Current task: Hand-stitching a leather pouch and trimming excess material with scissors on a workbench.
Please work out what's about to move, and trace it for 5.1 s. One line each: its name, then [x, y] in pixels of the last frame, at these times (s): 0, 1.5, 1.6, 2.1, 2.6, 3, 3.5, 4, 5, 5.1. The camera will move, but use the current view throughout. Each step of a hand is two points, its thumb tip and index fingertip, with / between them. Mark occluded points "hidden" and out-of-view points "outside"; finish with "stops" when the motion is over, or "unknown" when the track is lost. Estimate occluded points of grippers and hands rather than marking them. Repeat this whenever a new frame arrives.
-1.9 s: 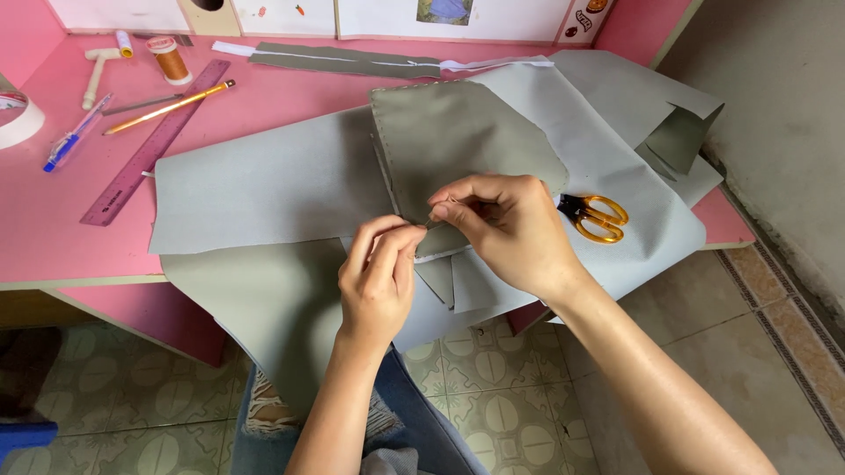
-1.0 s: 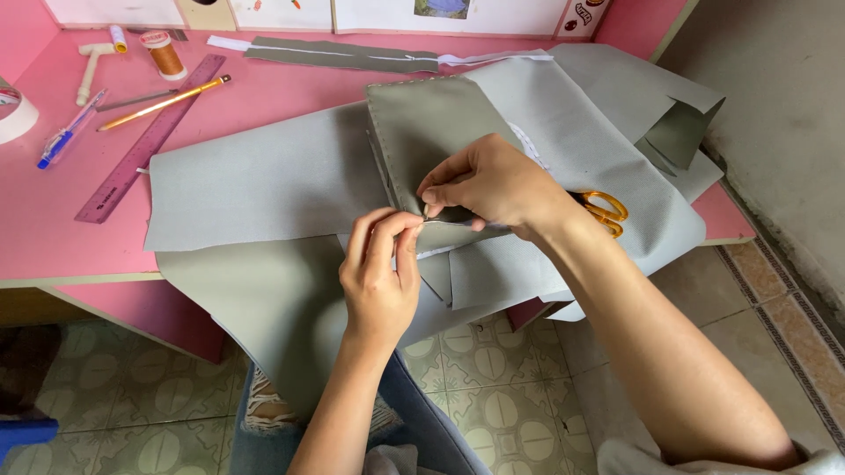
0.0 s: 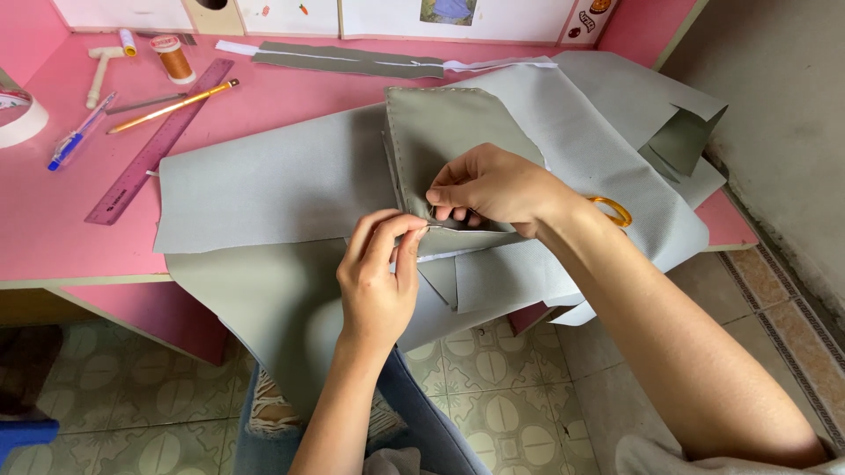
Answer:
olive-green leather pouch: [459, 158] [472, 161] [472, 162] [476, 162] [483, 165] [484, 171] [499, 184] [521, 190] stops
sewing needle with thread: [430, 212] [430, 212] [430, 213] [434, 215] [436, 223] [439, 228] hidden hidden [506, 329] [508, 332]
left hand: [416, 223]/[422, 226] [414, 222]/[424, 226] [414, 223]/[424, 227] [417, 222]/[425, 227] [417, 226]/[423, 229] [420, 232]/[431, 230] [453, 247]/[458, 246] [469, 250]/[474, 254] [420, 232]/[425, 230] [420, 232]/[424, 229]
right hand: [423, 199]/[430, 207] [426, 187]/[429, 200] [427, 187]/[431, 202] [429, 196]/[433, 206] [432, 219]/[435, 220] [441, 215]/[441, 220] [550, 228]/[558, 223] [507, 279]/[489, 279] [520, 336]/[511, 341] [524, 339]/[513, 343]

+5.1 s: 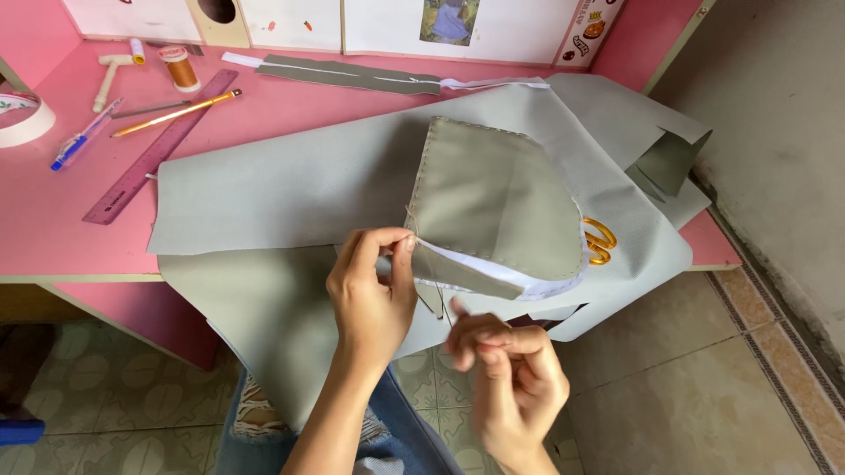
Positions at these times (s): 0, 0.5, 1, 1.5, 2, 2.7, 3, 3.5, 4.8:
olive-green leather pouch: [496, 206] [493, 208] [413, 172] [456, 184] stops
sewing needle with thread: [478, 338] [487, 311] [489, 283] [449, 314] [438, 272] stops
left hand: [401, 239]/[406, 237] [405, 245]/[412, 244] [397, 247]/[400, 234] [408, 254]/[412, 235] [425, 258]/[423, 238] [423, 255]/[427, 244] stops
right hand: [493, 345]/[483, 349] [501, 314]/[486, 319] [496, 286]/[487, 295] [447, 334]/[431, 319] [439, 287]/[422, 285] [437, 282]/[418, 281] stops

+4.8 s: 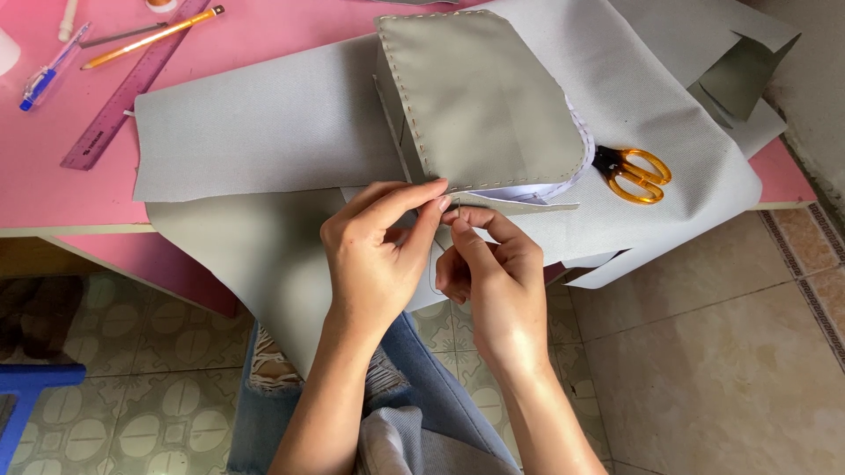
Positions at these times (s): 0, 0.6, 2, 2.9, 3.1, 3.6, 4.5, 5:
olive-green leather pouch: [478, 106] [478, 108] [481, 105] [483, 109] [486, 100] [481, 101] [489, 90] [496, 90]
sewing needle with thread: [459, 211] [450, 202] [442, 199] hidden hidden hidden hidden [401, 183]
left hand: [439, 195]/[448, 186] [430, 194]/[446, 196] [421, 200]/[437, 192] [366, 178]/[371, 169] [372, 177]/[373, 168] [366, 173]/[370, 168] [376, 177]/[383, 172] [375, 176]/[382, 173]
right hand: [459, 227]/[439, 223] [457, 216]/[438, 220] [449, 200]/[435, 212] [440, 205]/[447, 219] [416, 179]/[421, 185] [427, 183]/[437, 169] [464, 149]/[465, 155] [431, 180]/[406, 185]

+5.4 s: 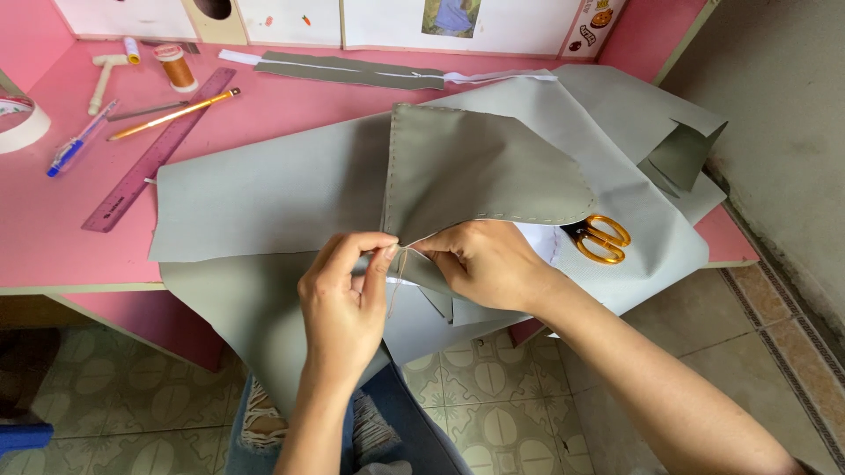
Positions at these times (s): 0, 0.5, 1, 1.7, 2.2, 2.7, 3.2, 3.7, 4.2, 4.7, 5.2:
olive-green leather pouch: [481, 182] [473, 182] [506, 216] [497, 229] [500, 231] [501, 235] [504, 248] [532, 234] [538, 250] [535, 250] [526, 253]
sewing needle with thread: [405, 249] [391, 254] [384, 264] [378, 258] [379, 257] [380, 260] hidden hidden hidden [420, 278] [410, 271]
left hand: [386, 244]/[392, 244] [415, 274]/[394, 275] [386, 284]/[385, 294] [366, 269]/[376, 259] [377, 266]/[378, 256] [371, 267]/[376, 260] [376, 260]/[373, 243] [428, 281]/[419, 237] [416, 313]/[433, 257] [418, 302]/[389, 278] [398, 295]/[398, 309]
right hand: [434, 250]/[408, 248] [432, 263]/[392, 252] [428, 270]/[385, 267] [414, 264]/[364, 261] [390, 259]/[357, 277] [387, 254]/[376, 279] [479, 244]/[517, 253] [626, 212]/[636, 188] [519, 243]/[505, 234] [450, 270]/[432, 288] [436, 277]/[413, 272]

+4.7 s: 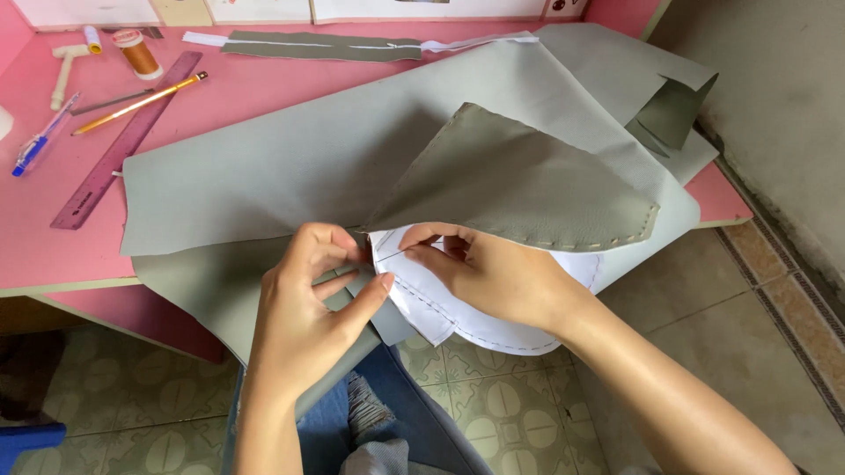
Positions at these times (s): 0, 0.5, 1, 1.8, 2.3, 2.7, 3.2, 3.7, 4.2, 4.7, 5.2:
olive-green leather pouch: [508, 218] [501, 223] [499, 225] [491, 194] [485, 195] [485, 189] [460, 186] [472, 178] [494, 171] [471, 174] [476, 177]
sewing needle with thread: [392, 255] [383, 249] [380, 250] [375, 229] [373, 239] [367, 242] [350, 247] [295, 235] hidden hidden hidden
left hand: [388, 280]/[357, 256] [369, 273]/[371, 288] [365, 274]/[368, 288] [354, 250]/[342, 225] [374, 244]/[367, 233] [363, 240]/[362, 244] [343, 248]/[352, 251] [286, 229]/[293, 233] [371, 255]/[351, 231] [381, 262]/[350, 316] [376, 256]/[344, 308]
right hand: [421, 245]/[406, 264] [410, 253]/[386, 250] [415, 255]/[391, 262] [401, 229]/[384, 232] [398, 227]/[387, 231] [385, 230]/[417, 210] [408, 255]/[440, 224] [425, 252]/[452, 265] [474, 237]/[527, 236] [428, 228]/[416, 209] [453, 247]/[472, 261]

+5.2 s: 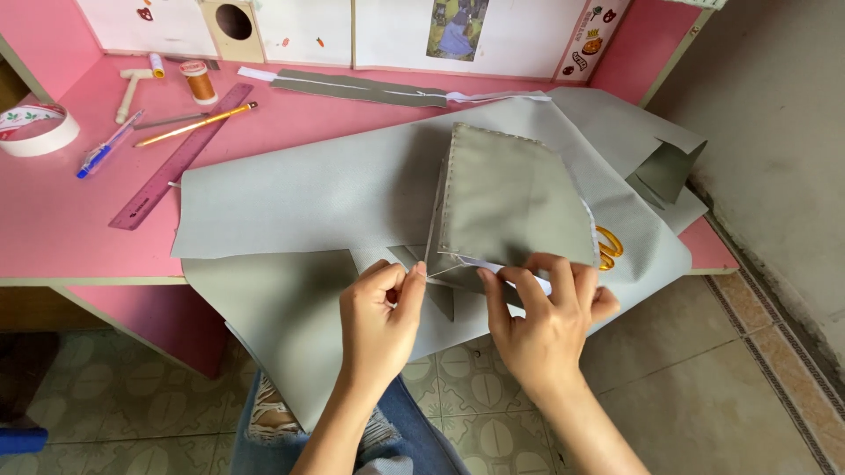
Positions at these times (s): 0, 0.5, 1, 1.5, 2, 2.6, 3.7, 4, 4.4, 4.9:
olive-green leather pouch: [508, 208] [514, 210] [496, 210] [490, 211] [507, 225] [484, 187] [491, 185] stops
left hand: [419, 269]/[389, 311] [431, 276]/[413, 318] [409, 284]/[388, 316] [400, 274]/[372, 319] [430, 270]/[380, 315] [393, 285]/[372, 320] [431, 226]/[442, 225] [430, 238]/[436, 226] [438, 234]/[442, 227] [435, 231]/[438, 224]
right hand: [484, 266]/[500, 279] [501, 264]/[505, 265] [517, 243]/[539, 233] [537, 244]/[553, 224] [484, 300]/[475, 286] [433, 227]/[430, 230] [455, 228]/[452, 226] stops

